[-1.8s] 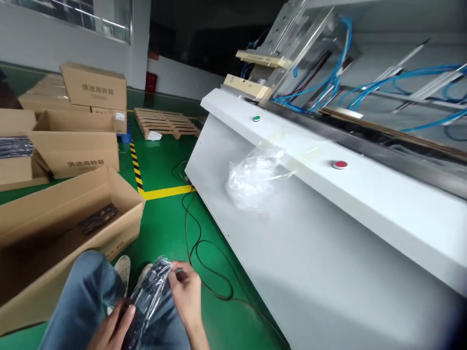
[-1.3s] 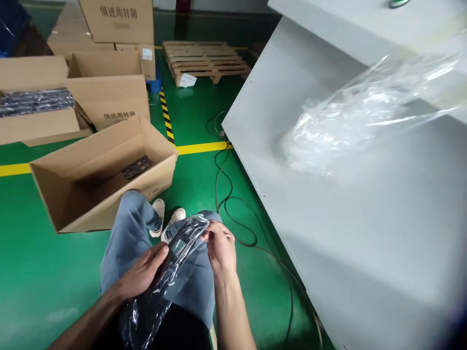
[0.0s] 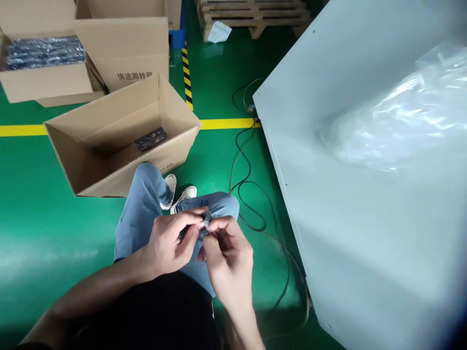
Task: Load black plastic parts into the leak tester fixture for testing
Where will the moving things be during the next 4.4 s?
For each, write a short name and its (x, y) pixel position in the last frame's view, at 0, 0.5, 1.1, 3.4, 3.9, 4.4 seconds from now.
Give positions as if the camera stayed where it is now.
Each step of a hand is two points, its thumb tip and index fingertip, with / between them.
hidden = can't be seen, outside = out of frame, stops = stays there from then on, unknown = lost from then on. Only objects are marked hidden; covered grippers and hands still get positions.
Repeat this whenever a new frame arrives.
black plastic part: (191, 228) (185, 227) (161, 184) hidden hidden hidden
clear plastic wrapping bag: (204, 225) (194, 232) (191, 179) hidden hidden hidden
left hand: (199, 225)/(206, 225) (179, 193)/(183, 199) (170, 181)/(165, 181) unknown
right hand: (206, 232)/(208, 234) (211, 228)/(218, 231) (201, 195)/(220, 182) unknown

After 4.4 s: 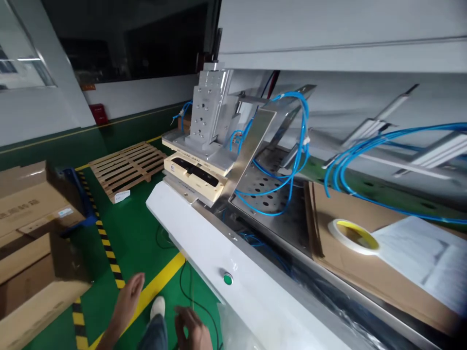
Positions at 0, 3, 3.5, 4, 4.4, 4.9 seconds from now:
left hand: (149, 269)/(149, 269) (194, 174)/(202, 172) (196, 176)/(200, 175) (193, 180)/(199, 171) stops
right hand: (176, 312)/(168, 310) (188, 233)/(188, 232) (186, 234)/(188, 233) (191, 222)/(192, 218) (193, 176)/(204, 173) (194, 178)/(204, 174)

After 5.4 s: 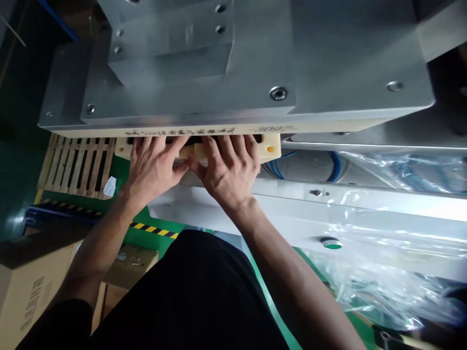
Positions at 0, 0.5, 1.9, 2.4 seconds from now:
left hand: (187, 158)/(189, 129) (189, 157)/(191, 129) (201, 168)/(192, 129) (218, 162)/(206, 129)
right hand: (192, 151)/(200, 129) (190, 151)/(200, 129) (216, 177)/(232, 152) (220, 210)/(219, 205)

